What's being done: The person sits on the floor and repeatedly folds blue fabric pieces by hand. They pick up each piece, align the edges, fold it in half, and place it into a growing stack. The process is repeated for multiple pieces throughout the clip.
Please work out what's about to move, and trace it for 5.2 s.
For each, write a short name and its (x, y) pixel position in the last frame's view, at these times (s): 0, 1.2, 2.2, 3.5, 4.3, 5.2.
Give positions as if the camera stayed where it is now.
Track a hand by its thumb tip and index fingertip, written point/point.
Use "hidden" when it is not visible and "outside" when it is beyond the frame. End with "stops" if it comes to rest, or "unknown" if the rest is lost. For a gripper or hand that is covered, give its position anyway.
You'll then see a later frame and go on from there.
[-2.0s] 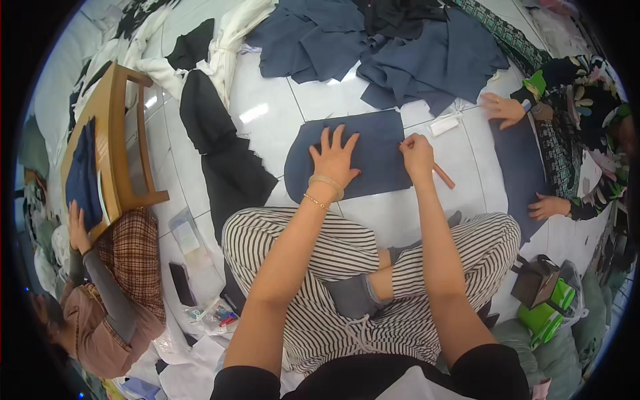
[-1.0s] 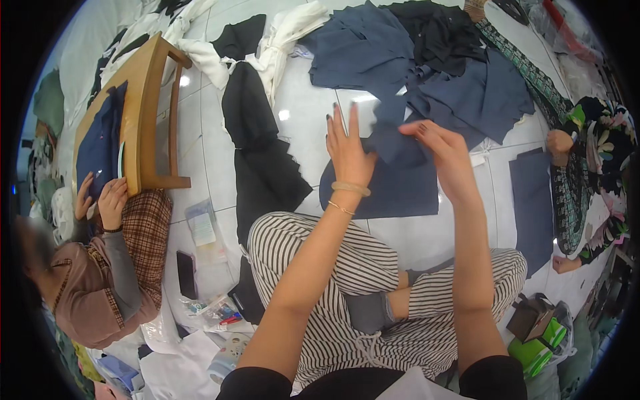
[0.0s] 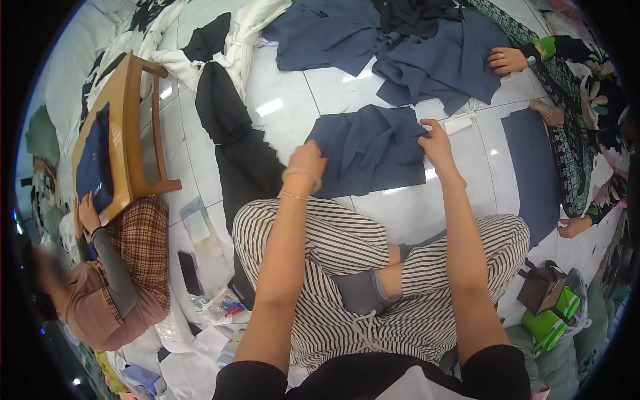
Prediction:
blue fabric piece: (368, 147) (373, 146) (367, 149) (351, 152) stops
blue fabric piece: hidden hidden hidden hidden (358, 104) (382, 163)
left hand: (327, 160)/(319, 154) (322, 144)/(324, 136) (313, 160)/(306, 144) (383, 169)/(379, 136) (344, 114)/(320, 90) (355, 142)/(351, 142)
right hand: (420, 142)/(421, 122) (422, 140)/(423, 121) (420, 154)/(425, 156) (397, 132)/(397, 126) (399, 81)/(387, 85) (413, 137)/(409, 141)

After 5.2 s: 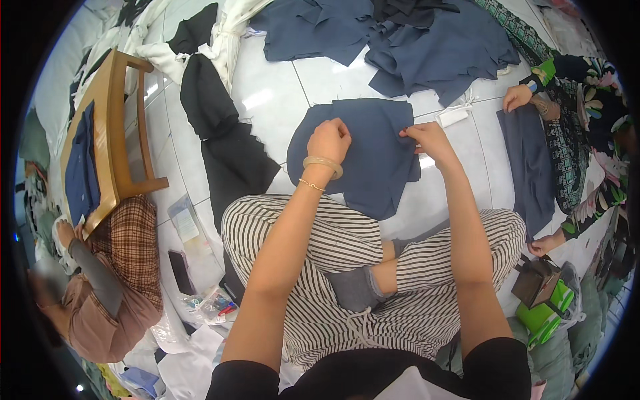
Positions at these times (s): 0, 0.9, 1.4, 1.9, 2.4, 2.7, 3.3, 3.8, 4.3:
blue fabric piece: (374, 155) (386, 101) (368, 128) (368, 129) (395, 146) (394, 156) (381, 113) (390, 155) (363, 142)
left hand: (345, 134)/(341, 134) (358, 121)/(366, 117) (324, 130)/(316, 129) (364, 151)/(365, 145) (363, 116)/(365, 95) (371, 136)/(374, 134) (351, 104)/(377, 116) (360, 140)/(362, 138) (317, 133)/(317, 124)
right hand: (406, 129)/(402, 133) (453, 91)/(428, 74) (407, 144)/(406, 142) (407, 138)/(416, 144) (424, 118)/(417, 131) (407, 130)/(398, 123) (378, 128)/(375, 117) (413, 108)/(401, 105) (407, 126)/(408, 118)

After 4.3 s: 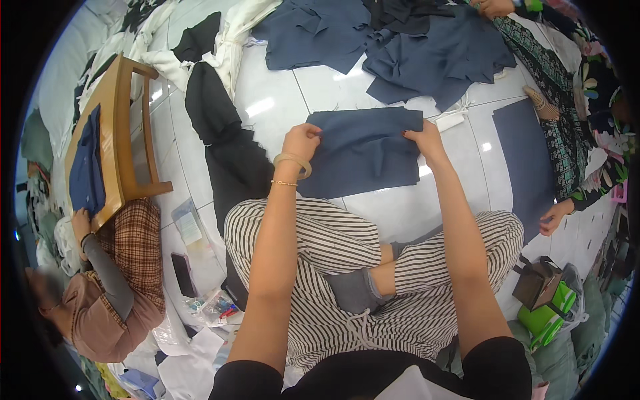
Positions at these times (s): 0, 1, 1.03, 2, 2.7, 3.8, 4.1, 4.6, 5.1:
blue fabric piece: hidden hidden hidden hidden hidden hidden hidden (319, 28) (359, 131)
left hand: (319, 139)/(318, 130) (307, 161)/(304, 153) (307, 162)/(303, 154) (360, 165)/(370, 136) (358, 172)/(365, 135) (355, 147)/(365, 131) (357, 143)/(357, 126) (358, 143)/(351, 129) (300, 105)/(317, 119)
right hand: (406, 131)/(407, 124) (410, 142)/(412, 144) (410, 142)/(412, 144) (419, 163)/(423, 160) (400, 174)/(401, 172) (353, 207)/(338, 203) (329, 77)/(331, 71) (335, 32)/(328, 36) (418, 127)/(409, 130)

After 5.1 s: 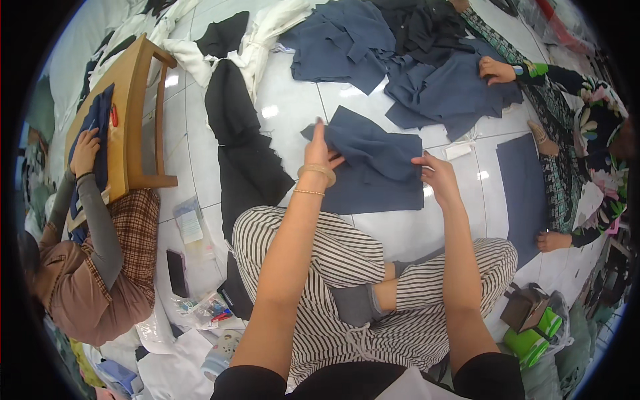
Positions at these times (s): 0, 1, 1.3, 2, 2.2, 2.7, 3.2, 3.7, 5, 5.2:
blue fabric piece: (370, 152) (370, 168) (374, 178) (369, 172) (367, 172) (367, 172) (363, 169) (365, 172) stops
left hand: (316, 120)/(328, 136) (401, 194)/(422, 183) (348, 165)/(362, 152) (334, 146)/(326, 141) (325, 153)/(318, 151) (324, 141)/(313, 136) (365, 191)/(356, 180) (349, 187)/(346, 174) (323, 157)/(317, 157) (323, 153)/(315, 152)
right hand: (426, 154)/(416, 156) (432, 139)/(408, 151) (405, 171)/(403, 158) (416, 164)/(408, 151) (415, 163)/(408, 149) (417, 163)/(410, 149) (398, 169)/(392, 157) (399, 171)/(395, 157) (414, 153)/(417, 148) (415, 153)/(418, 148)

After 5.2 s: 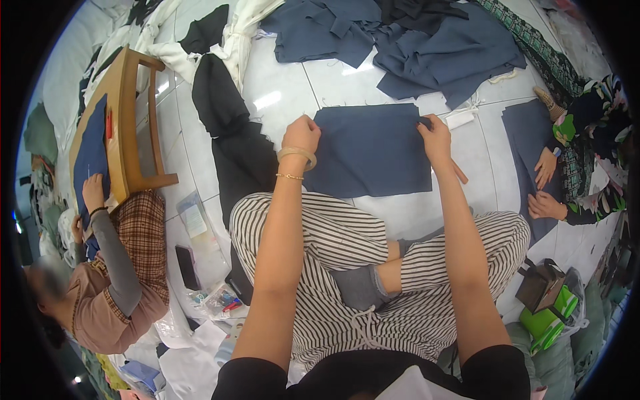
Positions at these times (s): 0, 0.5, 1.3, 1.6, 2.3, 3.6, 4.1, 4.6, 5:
blue fabric piece: (368, 150) (366, 147) (367, 147) (364, 147) (365, 176) stops
blue fabric piece: hidden hidden hidden hidden hidden (324, 39) (388, 140) (390, 135) (384, 141)
left hand: (320, 132)/(313, 131) (317, 132)/(307, 130) (316, 129)/(310, 132) (311, 126)/(305, 124) (382, 184)/(384, 146) (384, 176)/(382, 142) (361, 130)/(354, 116) (357, 131)/(357, 127) (363, 153)/(355, 148)
right hand: (418, 124)/(420, 119) (420, 126)/(420, 121) (422, 124)/(415, 116) (410, 127)/(409, 117) (342, 107)/(344, 103) (343, 55)/(341, 56) (429, 123)/(419, 119) (429, 124)/(419, 113) (423, 139)/(415, 135)

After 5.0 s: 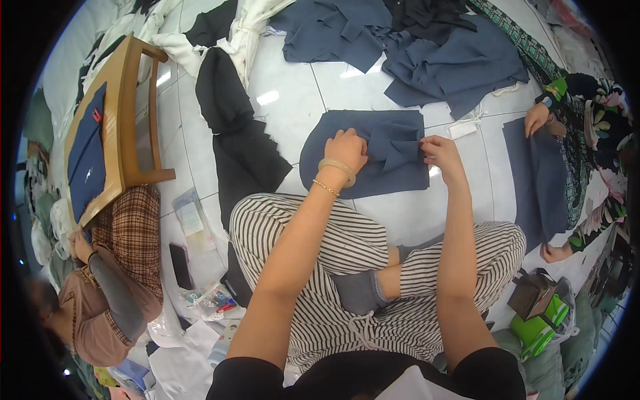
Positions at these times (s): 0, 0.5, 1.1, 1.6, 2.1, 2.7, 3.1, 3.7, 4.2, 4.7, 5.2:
blue fabric piece: (388, 147) (373, 143) (362, 143) (367, 151) (364, 150) (363, 150) (371, 143) (365, 156) (373, 152) (373, 151) (361, 153)
left hand: (366, 158)/(358, 153) (339, 120)/(337, 106) (326, 122)/(328, 110) (331, 132)/(331, 107) (296, 107)/(289, 104) (307, 131)/(304, 125) (349, 131)/(364, 120) (336, 128)/(353, 88) (331, 131)/(322, 127) (323, 132)/(316, 117) (303, 128)/(294, 119)
right hand: (426, 148)/(418, 143) (415, 149)/(411, 145) (404, 148)/(407, 144) (404, 145)/(407, 141) (409, 155)/(416, 139) (402, 150)/(413, 142) (372, 154)/(374, 132) (393, 133)/(373, 131) (411, 135)/(413, 123) (413, 141)/(418, 129) (410, 144)/(413, 140)

